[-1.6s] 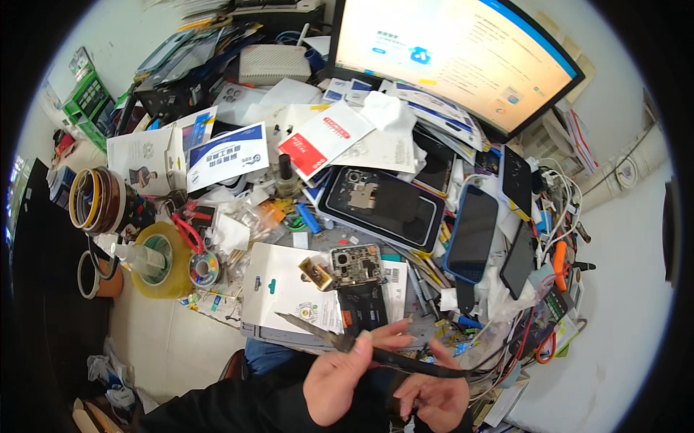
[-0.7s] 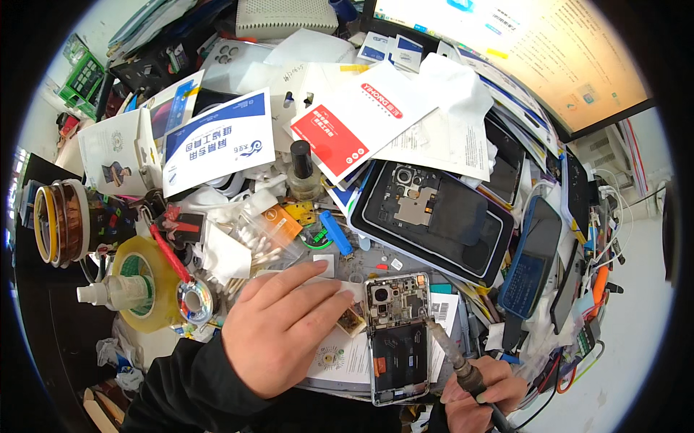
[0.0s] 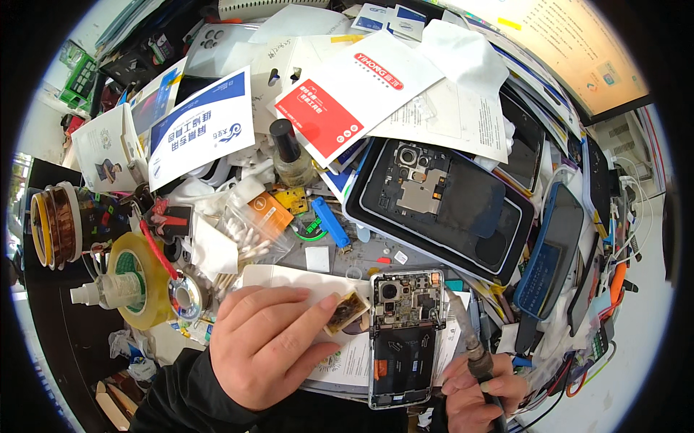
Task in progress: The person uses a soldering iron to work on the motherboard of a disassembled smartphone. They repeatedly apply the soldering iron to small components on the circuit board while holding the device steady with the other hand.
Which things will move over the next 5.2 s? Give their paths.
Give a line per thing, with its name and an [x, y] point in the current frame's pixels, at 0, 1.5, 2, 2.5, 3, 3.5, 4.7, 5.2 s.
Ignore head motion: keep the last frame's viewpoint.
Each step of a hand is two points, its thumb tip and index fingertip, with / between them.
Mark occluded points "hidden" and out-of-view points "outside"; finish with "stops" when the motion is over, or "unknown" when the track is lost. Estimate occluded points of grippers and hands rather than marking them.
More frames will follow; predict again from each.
soldering iron with black handle: [480, 365] [487, 360] [483, 331] [464, 380] [459, 384] [463, 372] [457, 387] [459, 385]
opened smartphone with exposed motherboard: [406, 338] [408, 337] [407, 327] stops
left hand: [326, 347]/[329, 302] [375, 406]/[377, 384] [378, 398]/[385, 380] [349, 365]/[375, 343] [354, 364]/[375, 343] [369, 373]/[354, 359] [338, 370]/[342, 356] [332, 370]/[361, 350]
right hand: [480, 422]/[484, 383] [481, 406]/[494, 372] [482, 393]/[495, 342] [462, 417]/[460, 399] [464, 424]/[468, 399] [488, 417]/[477, 382] [463, 427]/[469, 401] [468, 419]/[464, 401]

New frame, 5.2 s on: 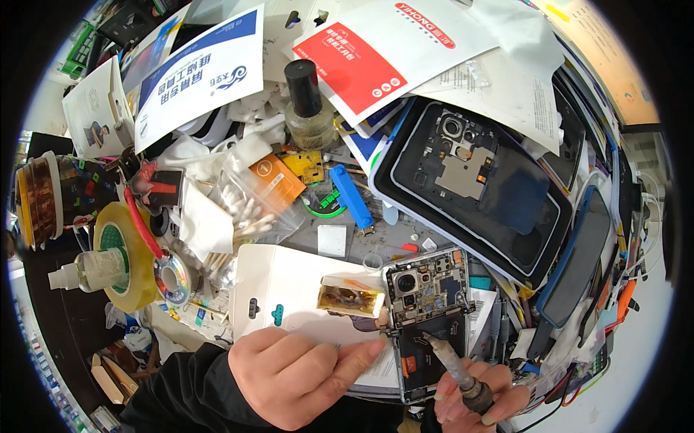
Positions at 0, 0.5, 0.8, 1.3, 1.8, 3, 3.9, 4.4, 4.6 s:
soldering iron with black handle: [477, 396] [489, 406] [486, 401] [472, 380] [456, 375] [467, 390] [445, 368] [467, 400] [453, 405]
right hand: [480, 432]/[481, 416] outside/[499, 416] outside/[509, 398] [463, 415]/[493, 380] [457, 400]/[493, 375] [465, 431]/[495, 388] [440, 394]/[471, 379] [465, 427]/[487, 400] outside/[478, 411]

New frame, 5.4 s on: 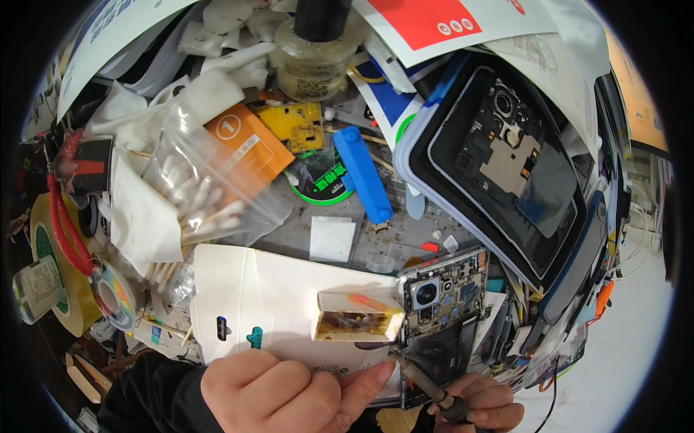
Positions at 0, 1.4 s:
left hand: [317, 387]/[381, 365] [315, 380]/[366, 366]

